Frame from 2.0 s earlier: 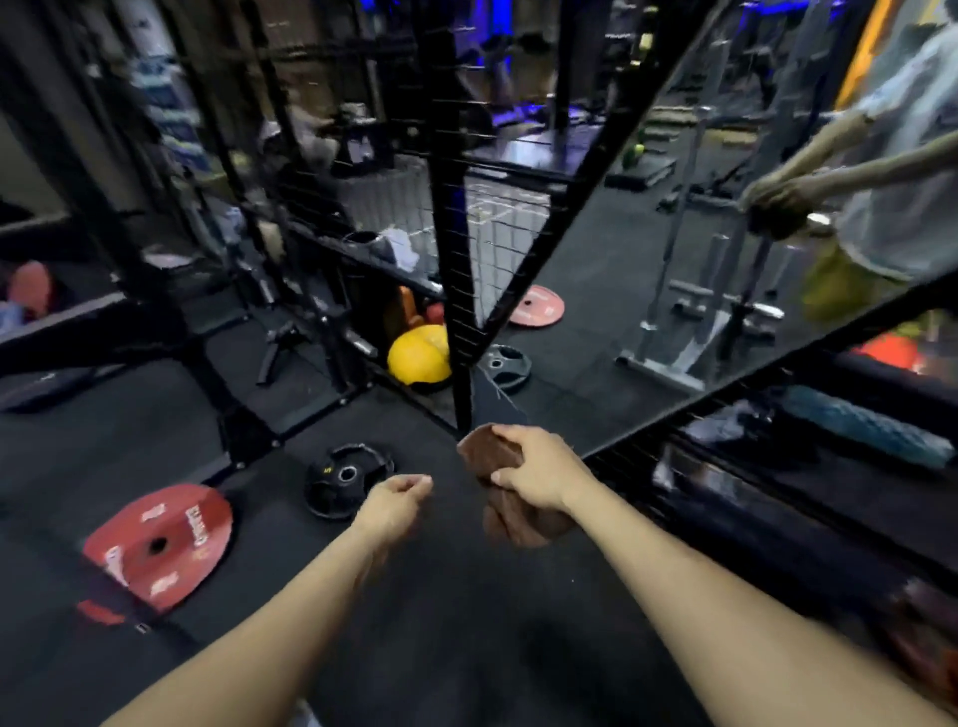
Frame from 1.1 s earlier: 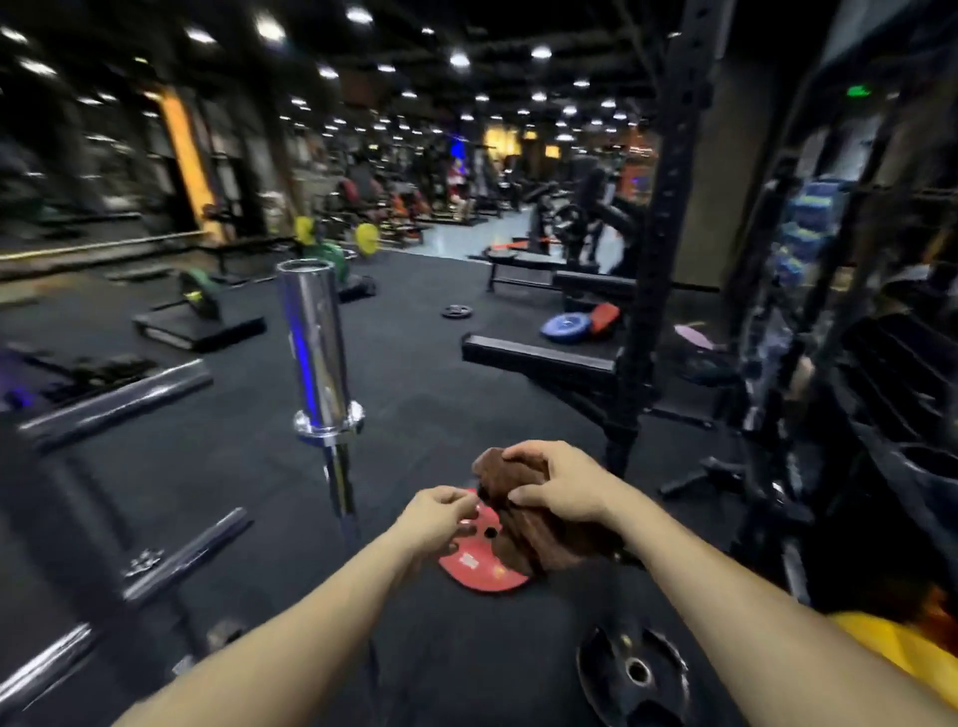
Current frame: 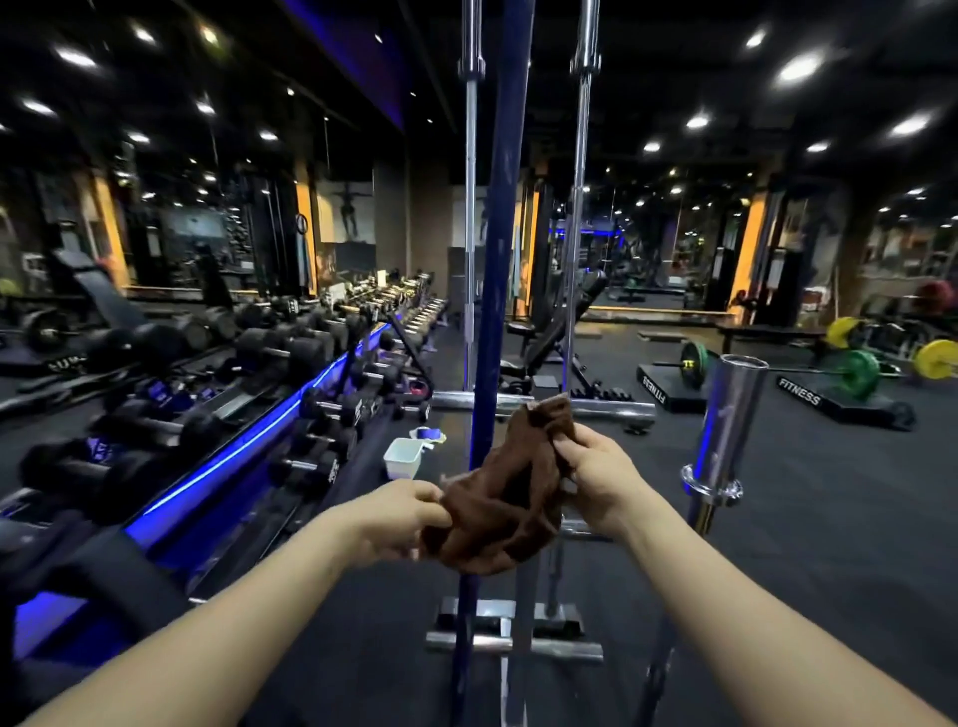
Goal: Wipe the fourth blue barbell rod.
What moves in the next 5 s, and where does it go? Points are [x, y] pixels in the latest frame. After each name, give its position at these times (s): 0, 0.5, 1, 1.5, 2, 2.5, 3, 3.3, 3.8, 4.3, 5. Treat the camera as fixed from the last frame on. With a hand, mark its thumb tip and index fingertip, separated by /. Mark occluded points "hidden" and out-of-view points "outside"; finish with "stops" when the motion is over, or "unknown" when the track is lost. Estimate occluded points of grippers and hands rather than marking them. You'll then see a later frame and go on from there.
brown cloth: [506, 495] [537, 468] [521, 494] [546, 460] [566, 341] [591, 171] outside outside outside outside outside
left hand: [452, 532]/[455, 520] [510, 436]/[520, 440] [464, 440]/[472, 422] [510, 438]/[525, 416] [565, 294]/[543, 274] [570, 30]/[577, 59] outside outside outside outside outside
right hand: [551, 441]/[534, 437] [578, 383]/[548, 395] [564, 453]/[557, 422] [589, 408]/[569, 400] [596, 249]/[619, 238] [547, 49]/[570, 11] outside outside outside outside outside

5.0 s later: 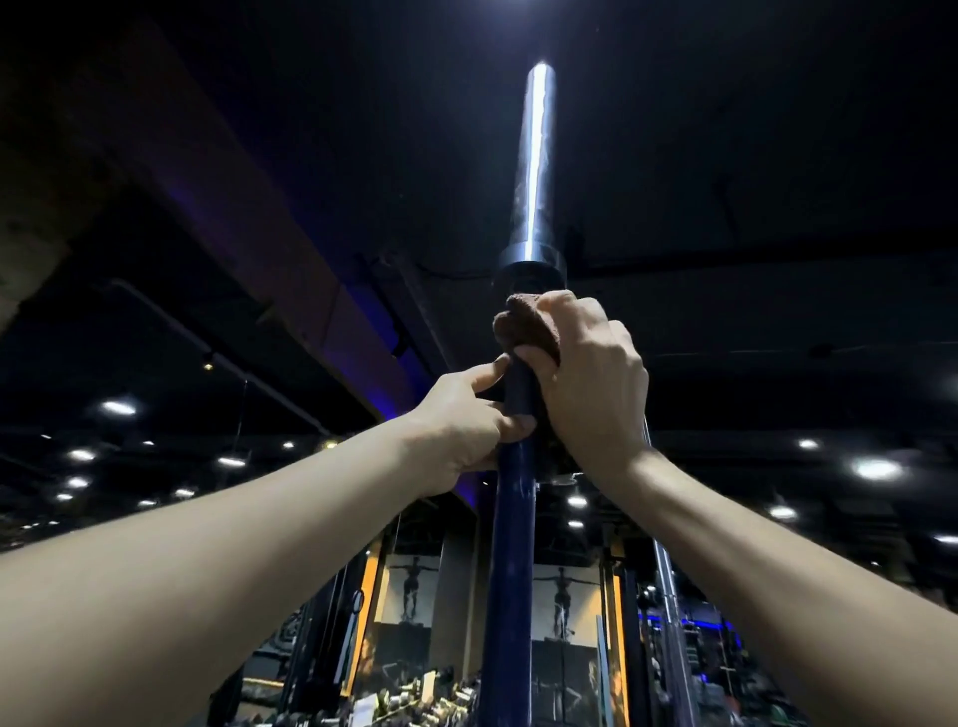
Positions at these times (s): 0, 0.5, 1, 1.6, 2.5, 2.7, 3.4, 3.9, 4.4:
brown cloth: [528, 333] [503, 350] [504, 346] [498, 332] [492, 369] [490, 336] [491, 371] [492, 330] [483, 374]
left hand: [532, 423]/[515, 356] [513, 431]/[500, 373] [511, 443]/[491, 372] [511, 444]/[491, 380] [505, 466]/[502, 403] [503, 467]/[489, 403] [502, 468]/[504, 414] [492, 488]/[505, 443] [491, 541]/[502, 492]
right hand: [524, 342]/[540, 304] [498, 357]/[502, 338] [502, 358]/[493, 314] [488, 333]/[481, 315] [479, 385]/[467, 354] [479, 338]/[469, 311] [471, 377]/[459, 347] [483, 335]/[468, 300] [466, 374]/[455, 353]

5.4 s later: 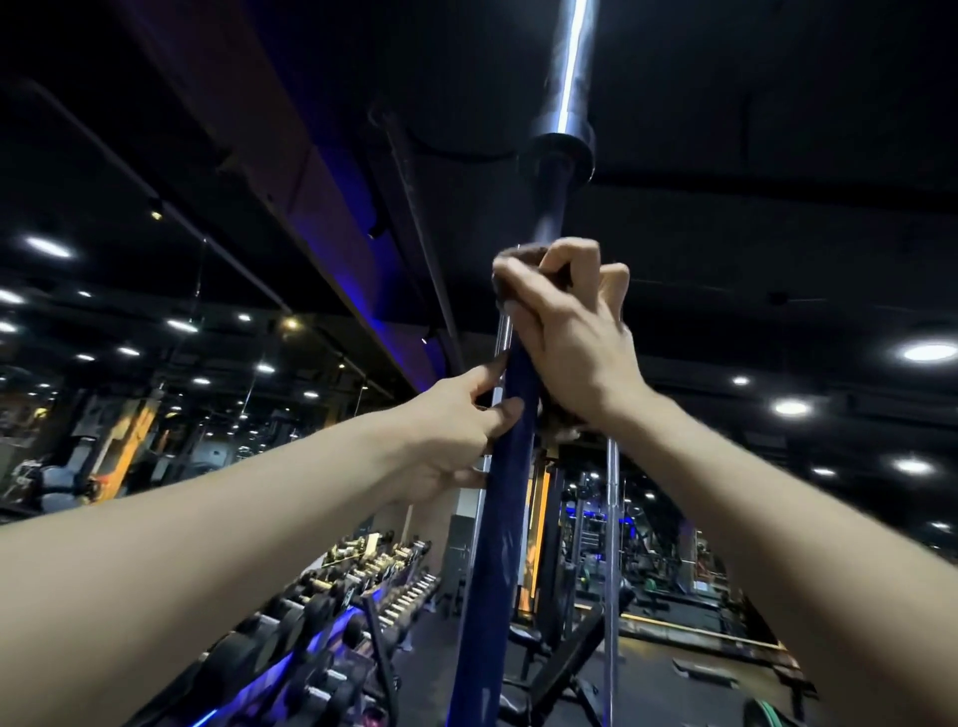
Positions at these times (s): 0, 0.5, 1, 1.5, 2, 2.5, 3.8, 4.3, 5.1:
brown cloth: [528, 277] [527, 284] [541, 242] [537, 268] [533, 266] [535, 276] [528, 387] [525, 309] [508, 393]
left hand: [524, 397]/[536, 356] [524, 398]/[537, 357] [521, 481]/[521, 449] [513, 485]/[531, 467] [509, 488]/[520, 456] [513, 487]/[509, 459] [509, 495]/[506, 465] [500, 510]/[504, 486] [485, 609]/[501, 504]
right hand: [511, 293]/[498, 253] [507, 308]/[494, 266] [522, 268]/[509, 214] [514, 286]/[506, 242] [514, 283]/[506, 236] [513, 291]/[511, 234] [515, 418]/[502, 338] [503, 330]/[487, 286] [484, 433]/[466, 377]

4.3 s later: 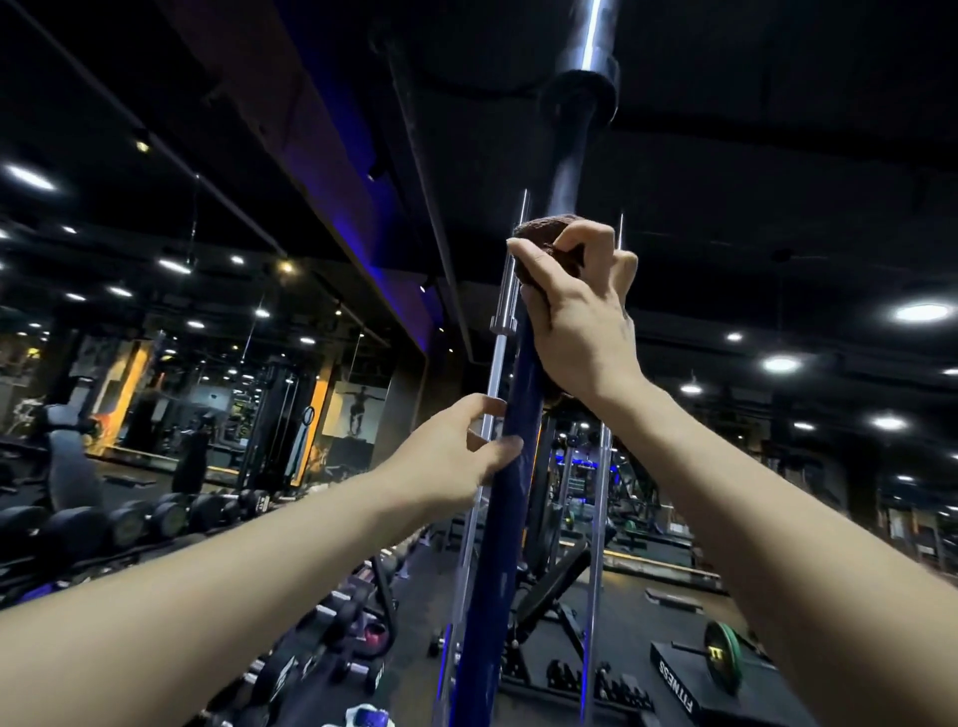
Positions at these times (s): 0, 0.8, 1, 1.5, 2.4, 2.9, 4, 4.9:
brown cloth: [548, 255] [529, 333] [516, 417] [523, 457] [531, 386] [543, 632] [578, 428] [563, 430]
left hand: [520, 435]/[522, 416] [504, 517]/[520, 430] [517, 518]/[528, 461] [504, 558]/[520, 483] [496, 529]/[524, 513] [540, 542]/[513, 543] [578, 414]/[530, 348] [590, 373]/[532, 346]
right hand: [527, 274]/[512, 232] [506, 369]/[490, 318] [489, 440]/[475, 396] [488, 482]/[476, 427] [505, 410]/[491, 357] [540, 583]/[480, 509] [594, 422]/[602, 438] [587, 355]/[570, 369]

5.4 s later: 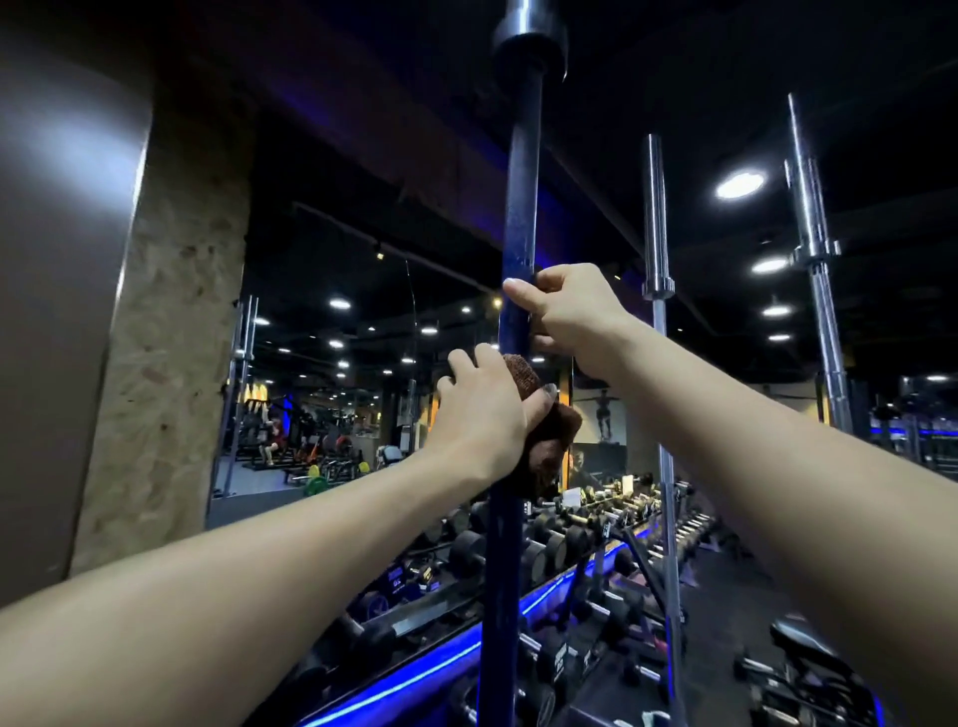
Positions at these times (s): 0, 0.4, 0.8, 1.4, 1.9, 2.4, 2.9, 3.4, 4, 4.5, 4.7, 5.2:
brown cloth: [542, 427] [543, 426] [538, 386] [535, 408] [528, 432] [526, 435] [524, 464] [525, 492] [524, 500] [522, 554] [520, 707] [518, 646]
left hand: [551, 380]/[499, 366] [549, 369]/[506, 360] [527, 316]/[490, 318] [519, 341]/[486, 346] [516, 353]/[482, 358] [513, 359]/[479, 369] [518, 379]/[483, 385] [516, 409]/[485, 417] [504, 418]/[484, 426] [502, 462]/[482, 471] [512, 608]/[480, 605] [505, 560]/[472, 557]
right hand: [501, 280]/[519, 308] [510, 283]/[519, 304] [496, 284]/[509, 307] [493, 287]/[501, 311] [489, 283]/[498, 306] [492, 295]/[500, 329] [509, 363]/[507, 387] [504, 392]/[505, 405] [503, 394]/[501, 404] [505, 398]/[504, 402] [508, 437]/[507, 439] [501, 454]/[499, 466]

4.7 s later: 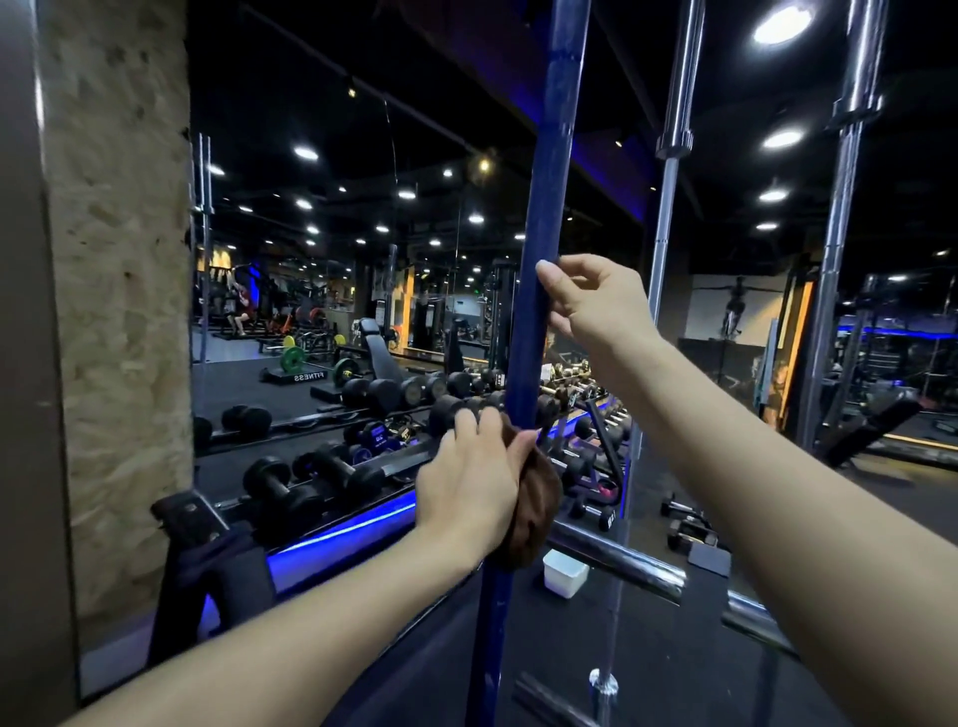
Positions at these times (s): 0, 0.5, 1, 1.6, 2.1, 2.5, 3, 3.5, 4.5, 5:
brown cloth: [531, 498] [534, 451] [532, 455] [535, 529] [532, 448] [553, 464] [541, 409] [532, 419] [528, 453] [514, 582]
left hand: [530, 422]/[495, 423] [528, 379]/[491, 380] [523, 381]/[485, 382] [532, 450]/[488, 452] [519, 367]/[481, 383] [533, 450]/[511, 394] [535, 402]/[477, 366] [524, 373]/[481, 363] [519, 405]/[476, 387] [518, 533]/[474, 515]
right hand: [536, 263]/[535, 265] [529, 278]/[528, 290] [525, 303]/[521, 325] [535, 309]/[529, 328] [516, 301]/[517, 320] [539, 304]/[538, 326] [513, 303]/[515, 325] [508, 303]/[513, 330] [510, 368]/[506, 392] [515, 427]/[509, 435]

